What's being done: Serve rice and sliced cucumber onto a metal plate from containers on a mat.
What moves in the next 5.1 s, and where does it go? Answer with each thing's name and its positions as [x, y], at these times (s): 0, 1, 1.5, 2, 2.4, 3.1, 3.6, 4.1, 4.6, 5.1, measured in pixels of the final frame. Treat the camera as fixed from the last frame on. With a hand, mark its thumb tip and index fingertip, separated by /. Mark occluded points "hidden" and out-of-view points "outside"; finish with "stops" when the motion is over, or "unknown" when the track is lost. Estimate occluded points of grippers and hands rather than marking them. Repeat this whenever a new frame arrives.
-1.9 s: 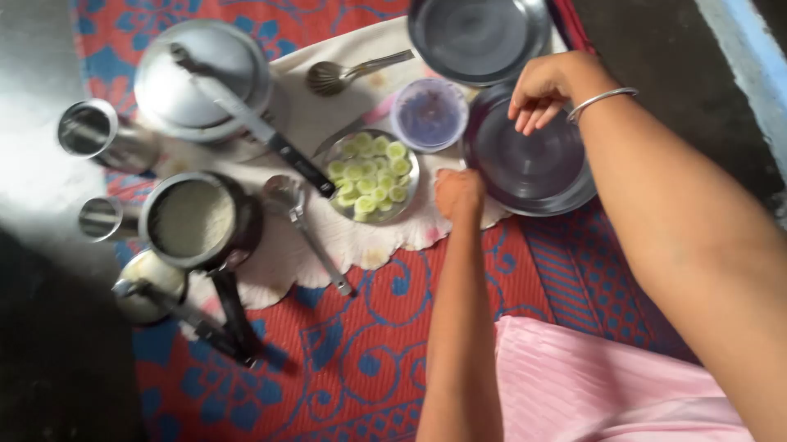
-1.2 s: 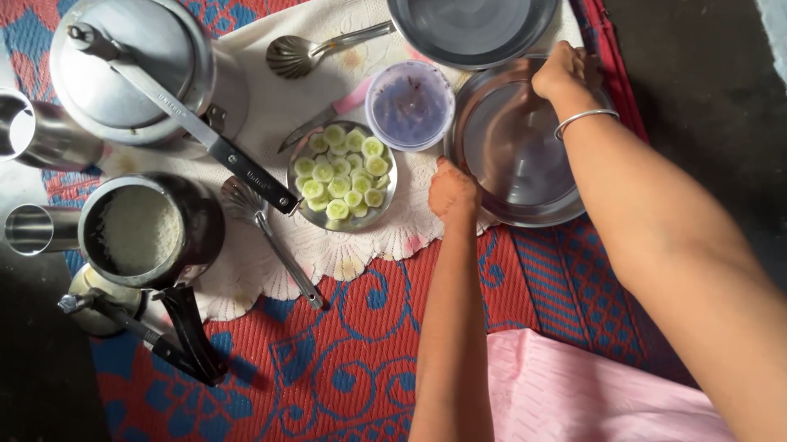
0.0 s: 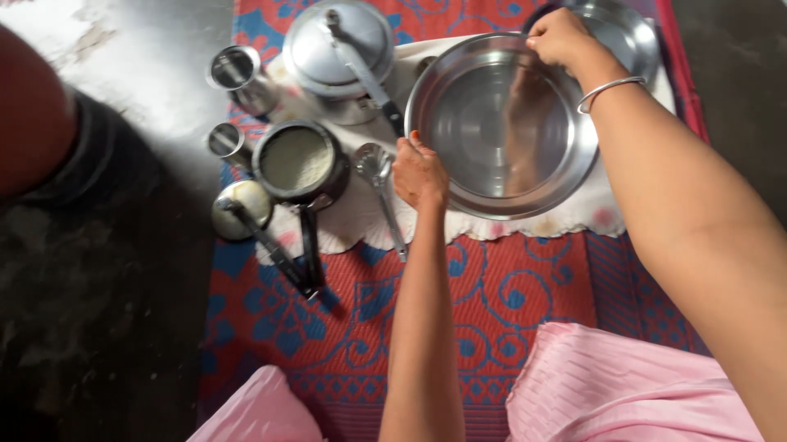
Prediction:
round steel plate: [503, 125] [326, 193] [316, 199] [290, 199] [282, 211] [375, 232] [415, 226] [423, 236] stops
shell-shaped steel serving spoon: [384, 196] [384, 196] [384, 196] [395, 179] [386, 156] [332, 131] [336, 149] [317, 151] [323, 157] [314, 154]
left hand: [413, 130]/[413, 147] [258, 222]/[268, 225] [245, 221]/[275, 231] [231, 245]/[256, 243] [218, 253]/[240, 253] [297, 223]/[310, 237] [340, 208]/[354, 227] [347, 212]/[355, 232] [349, 210]/[356, 228] [347, 206]/[355, 225]
right hand: [528, 42]/[533, 45] [359, 118]/[358, 115] [389, 133]/[389, 135] [415, 185]/[426, 172] [414, 160]/[423, 146] [387, 118]/[386, 121] [389, 120]/[389, 122] [372, 131]/[372, 133] [377, 137]/[378, 132] [373, 124]/[373, 124]

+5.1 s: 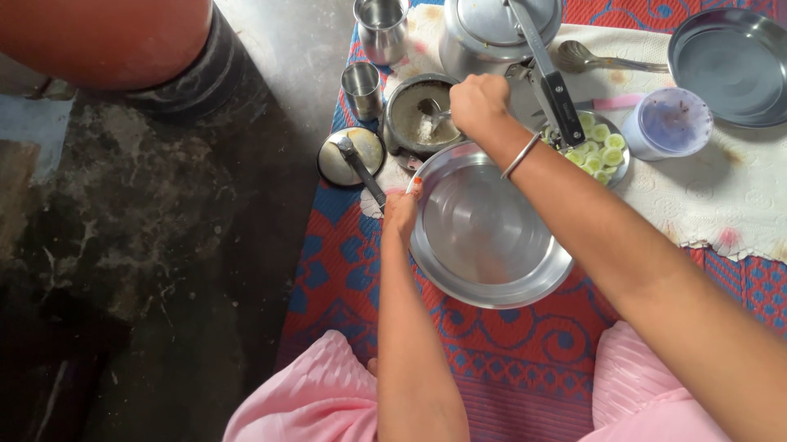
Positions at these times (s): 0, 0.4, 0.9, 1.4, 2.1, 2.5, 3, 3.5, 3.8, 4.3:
round steel plate: [491, 225] [494, 232] [485, 230] [484, 234] [487, 227] [490, 222] [468, 198] [445, 146] stops
shell-shaped steel serving spoon: [445, 114] [449, 120] [448, 133] [457, 136] [469, 133] [478, 125] [488, 106] [488, 120] [487, 106] [493, 83]
portion of white rice: hidden hidden [425, 128] [425, 127] [424, 120] [428, 108] [434, 82] [434, 110] [430, 104] [437, 96]
left hand: [419, 181]/[419, 202] [427, 180]/[421, 189] [421, 179]/[419, 200] [422, 180]/[417, 204] [416, 182]/[418, 204] [412, 183]/[413, 208] [392, 181]/[397, 195] [375, 159]/[399, 175] stops
right hand: [467, 104]/[466, 105] [470, 115]/[469, 110] [451, 135]/[468, 148] [459, 136]/[473, 148] [483, 136]/[498, 148] [494, 129]/[506, 142] [503, 110]/[519, 129] [506, 125]/[521, 137] [504, 111]/[515, 109] [514, 87]/[520, 86]

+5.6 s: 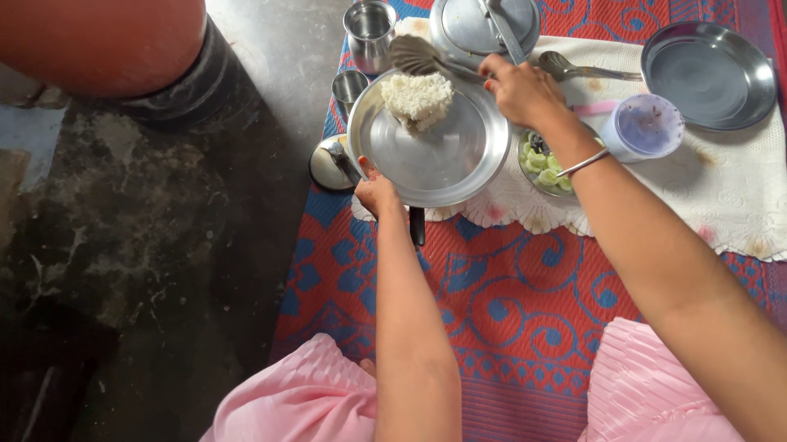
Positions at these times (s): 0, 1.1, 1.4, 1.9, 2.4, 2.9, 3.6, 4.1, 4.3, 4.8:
shell-shaped steel serving spoon: [457, 68] [437, 107] [437, 108] [440, 112] [451, 97] [455, 115] [463, 96] [466, 115] [456, 119] [471, 111]
right hand: [486, 80]/[484, 72] [478, 126]/[450, 106] [474, 125]/[450, 109] [460, 126]/[448, 116] [482, 104]/[474, 95] [489, 118]/[481, 110] [499, 102]/[491, 96] [500, 121]/[493, 115] [492, 125]/[484, 120] [510, 117]/[502, 113]

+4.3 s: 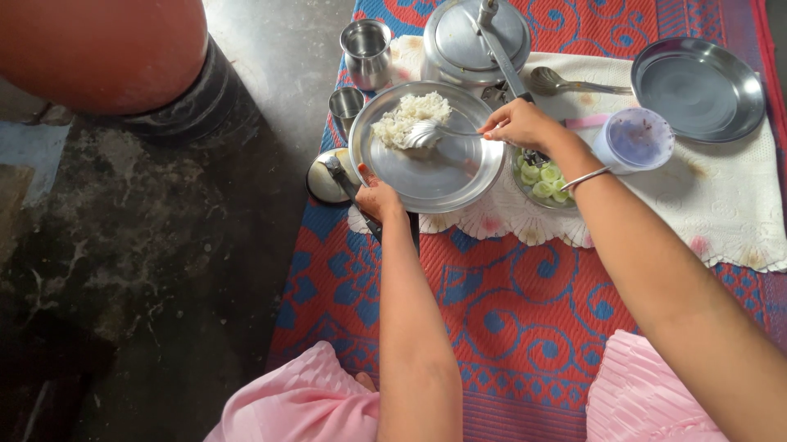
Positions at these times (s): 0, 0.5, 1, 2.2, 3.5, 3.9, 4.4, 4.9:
shell-shaped steel serving spoon: [453, 133] [467, 125] [456, 136] [452, 121] [464, 107] [477, 106] [467, 108] [481, 101]
right hand: [487, 139]/[480, 134] [504, 131]/[496, 127] [489, 144]/[483, 138] [473, 127]/[473, 120] [490, 119]/[489, 113] [506, 117]/[505, 110] [485, 118]/[485, 110] [507, 111]/[504, 103]

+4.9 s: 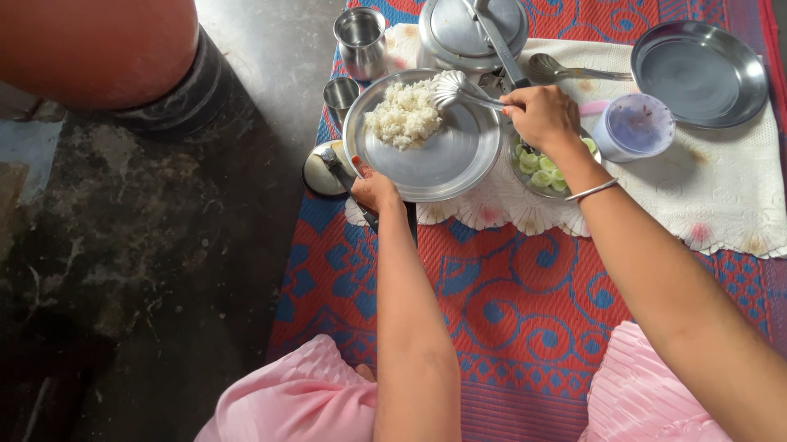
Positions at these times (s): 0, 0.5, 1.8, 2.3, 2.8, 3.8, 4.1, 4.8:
shell-shaped steel serving spoon: [477, 97] [484, 95] [461, 104] [469, 106] [476, 111] [482, 109] [491, 92] [493, 106]
right hand: [504, 107]/[501, 99] [506, 102]/[501, 96] [489, 114]/[486, 106] [500, 115]/[496, 106] [502, 114]/[499, 113] [514, 115]/[513, 107] [524, 102]/[524, 92] [516, 110]/[514, 112]

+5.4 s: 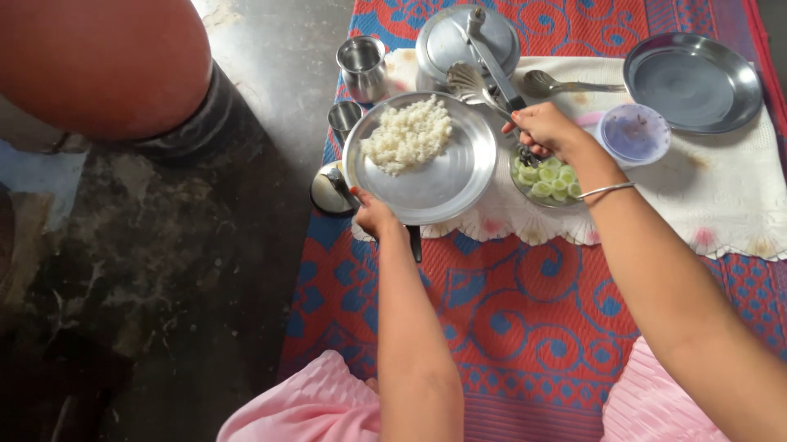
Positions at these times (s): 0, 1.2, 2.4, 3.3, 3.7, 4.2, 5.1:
round steel plate: [419, 158] [367, 148] [321, 132] [339, 121] [333, 129] [336, 131] [364, 143]
shell-shaped steel serving spoon: [491, 102] [464, 119] [424, 136] [428, 149] [424, 151] [429, 149] [458, 102]
portion of white rice: [407, 135] [352, 127] [295, 122] [313, 111] [308, 119] [309, 122] [344, 125]
left hand: [353, 183]/[385, 200] [306, 183]/[333, 185] [308, 188]/[322, 180] [324, 177]/[337, 167] [319, 186]/[333, 174] [318, 187]/[334, 177] [352, 192]/[347, 193]
right hand: [513, 115]/[505, 132] [489, 132]/[474, 121] [454, 130]/[445, 133] [457, 145]/[436, 146] [443, 150]/[437, 154] [444, 155]/[444, 154] [480, 117]/[481, 113]

